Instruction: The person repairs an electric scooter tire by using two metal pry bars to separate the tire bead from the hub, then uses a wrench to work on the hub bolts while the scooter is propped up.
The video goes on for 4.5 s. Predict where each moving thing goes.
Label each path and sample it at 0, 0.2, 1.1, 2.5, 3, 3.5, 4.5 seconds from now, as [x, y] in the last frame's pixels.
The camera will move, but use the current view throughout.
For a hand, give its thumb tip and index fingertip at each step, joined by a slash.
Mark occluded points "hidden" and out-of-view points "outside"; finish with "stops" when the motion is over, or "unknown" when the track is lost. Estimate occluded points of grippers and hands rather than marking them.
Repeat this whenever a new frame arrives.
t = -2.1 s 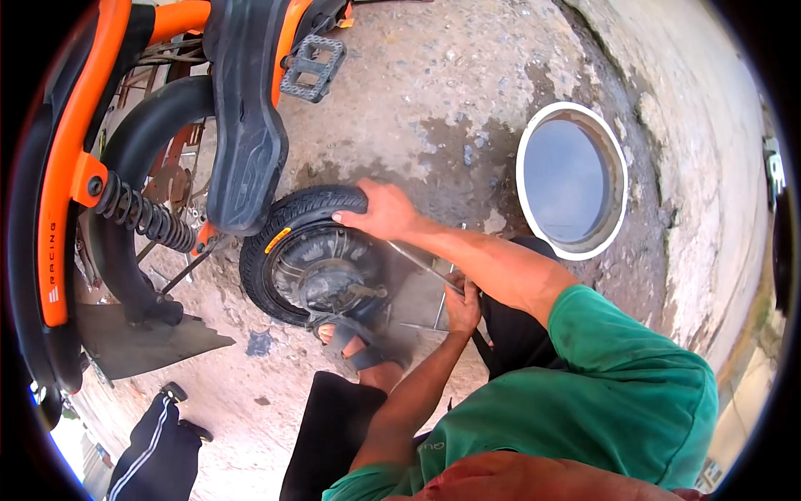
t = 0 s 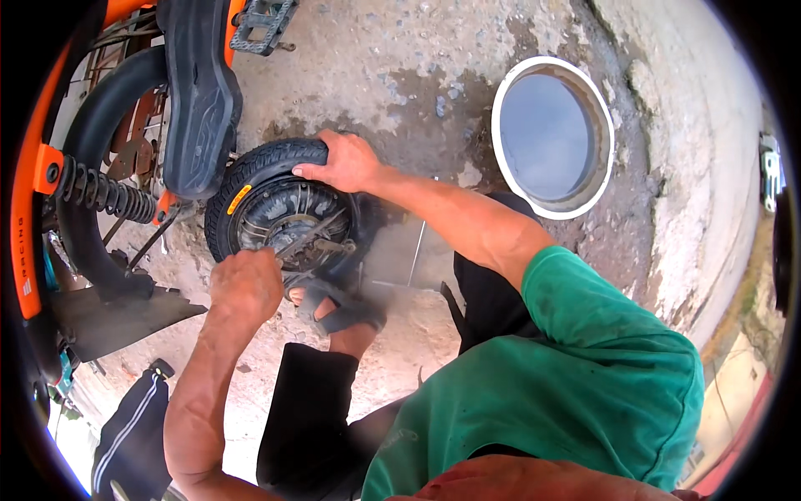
metal pry bar: [304, 239] [304, 241] [305, 218] [390, 241] [396, 233] [393, 233] [371, 254]
left hand: [272, 265]/[268, 270] [275, 265]/[269, 268] [278, 230]/[263, 228] [428, 251]/[426, 252] [429, 241]/[425, 237] [429, 243]/[422, 239] [382, 265]/[393, 282]
right hand: [296, 173]/[321, 145] [296, 174]/[320, 147] [297, 176]/[321, 149] [293, 176]/[321, 152] [298, 169]/[314, 144] [291, 169]/[313, 146] [272, 177]/[298, 150]

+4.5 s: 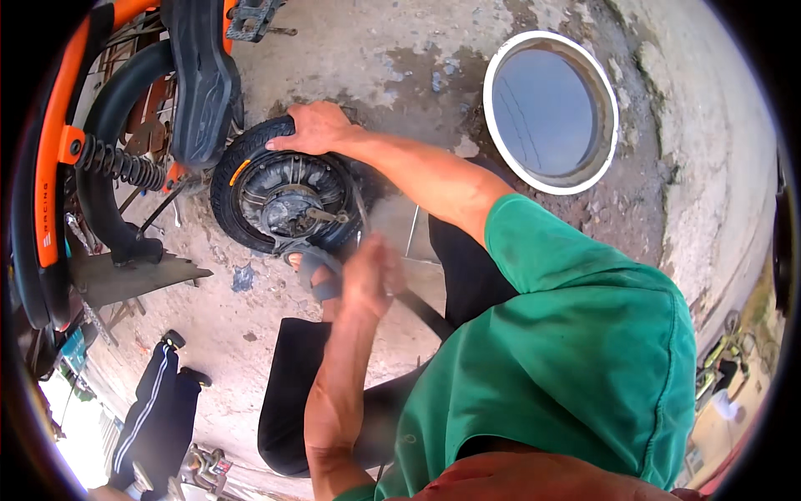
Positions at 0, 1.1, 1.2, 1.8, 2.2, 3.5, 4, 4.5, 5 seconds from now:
metal pry bar: [364, 220] [365, 225] [380, 224] [361, 237] [313, 235] [299, 189] [301, 188] [311, 214] [356, 241]
left hand: [374, 232]/[385, 248] [392, 258]/[390, 259] [410, 255]/[410, 261] [382, 270]/[375, 270] [298, 260]/[285, 264] [268, 197]/[256, 192] [273, 193]/[262, 188] [291, 233]/[277, 231] [374, 272]/[372, 275]

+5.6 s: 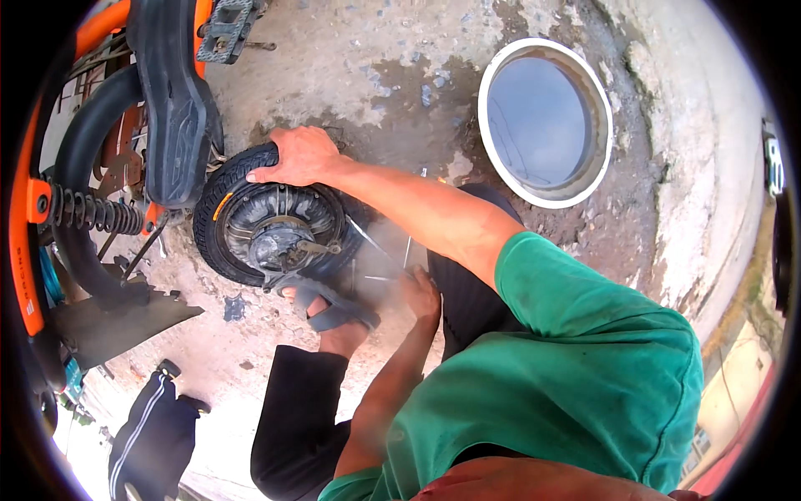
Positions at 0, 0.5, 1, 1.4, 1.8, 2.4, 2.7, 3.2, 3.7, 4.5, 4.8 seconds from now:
metal pry bar: [380, 249] [368, 246] [387, 244] [373, 243] [370, 243] [375, 252] [390, 273] [385, 258] [351, 283] [297, 276] [293, 276]
left hand: [417, 265]/[419, 272] [399, 277]/[390, 277] [424, 265]/[426, 269] [413, 275]/[406, 276] [410, 275]/[400, 275] [409, 281]/[407, 286] [423, 298]/[419, 303] [424, 304]/[415, 302] [355, 320]/[348, 317] [276, 299]/[271, 299] [271, 301]/[260, 297]
right hand: [254, 179]/[284, 149] [256, 175]/[284, 144] [254, 179]/[282, 147] [257, 175]/[278, 144] [311, 173]/[330, 152] [310, 164]/[332, 146] [302, 166]/[324, 152] [308, 156]/[328, 148] [297, 167]/[317, 155] stops

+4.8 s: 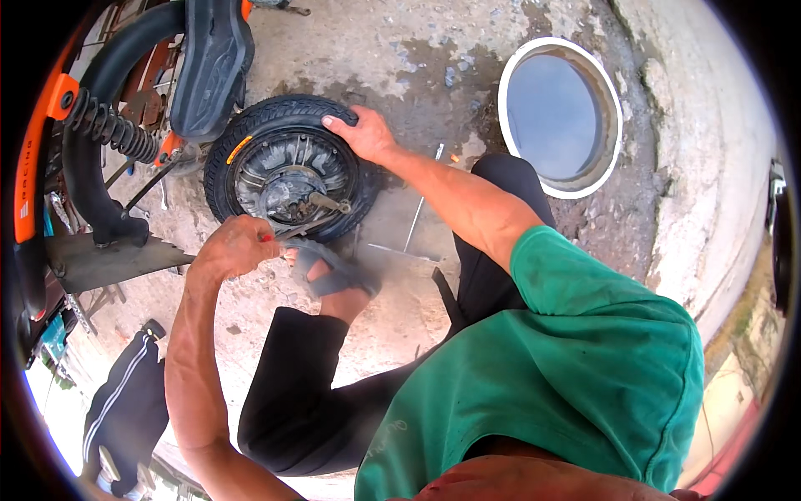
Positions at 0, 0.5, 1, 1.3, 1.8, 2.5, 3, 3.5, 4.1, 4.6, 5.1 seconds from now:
metal pry bar: [300, 229] [300, 229] [303, 227] [304, 222] [304, 227] [315, 218] [309, 218] [314, 215] [309, 217] [309, 223] [292, 235]
left hand: [274, 251]/[263, 247] [271, 255]/[265, 248] [283, 247]/[263, 245] [287, 236]/[272, 237] [280, 240]/[264, 238] [297, 231]/[279, 230] [287, 229]/[274, 221] [293, 222]/[279, 216] [286, 231]/[272, 224] [278, 241]/[264, 239] [273, 256]/[258, 255]

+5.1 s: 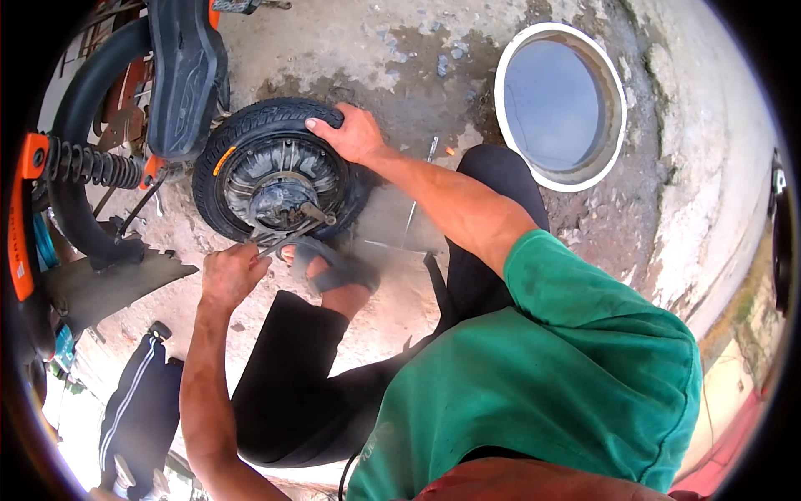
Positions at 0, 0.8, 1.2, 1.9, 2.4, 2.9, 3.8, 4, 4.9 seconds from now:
metal pry bar: [285, 240] [308, 221] [306, 220] [300, 222] [303, 220] [308, 209] [309, 227] [305, 237] [300, 232]
left hand: [268, 262]/[253, 263] [283, 240]/[279, 244] [284, 236]/[275, 234] [276, 238]/[271, 232] [275, 237]/[271, 232] [288, 221]/[279, 215] [293, 250]/[280, 249] [289, 261]/[284, 256] [282, 247]/[275, 244]

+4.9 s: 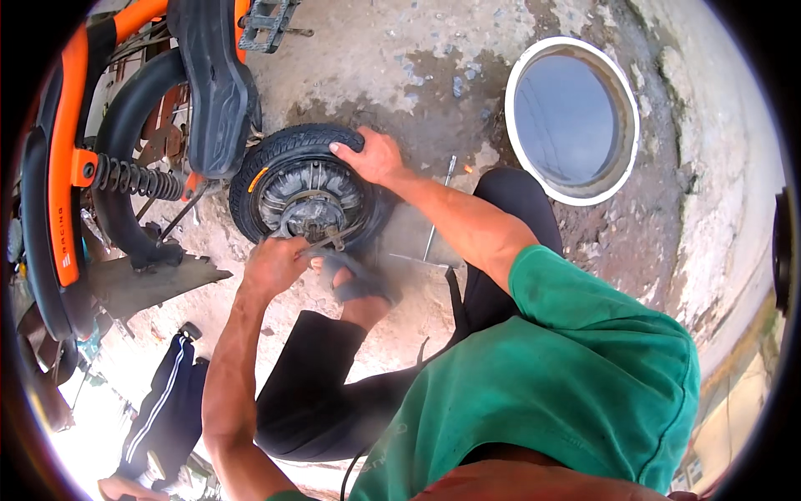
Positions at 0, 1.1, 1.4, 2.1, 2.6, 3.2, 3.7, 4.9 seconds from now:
metal pry bar: [327, 242] [365, 258] [337, 261] [328, 235] [346, 238] [334, 237] [333, 234] [327, 234]
left hand: [310, 255]/[304, 252] [374, 299]/[363, 283] [325, 286]/[322, 275] [302, 250]/[296, 250] [319, 255]/[297, 254] [310, 259]/[298, 257] [301, 252]/[296, 249] [298, 248]/[294, 247]

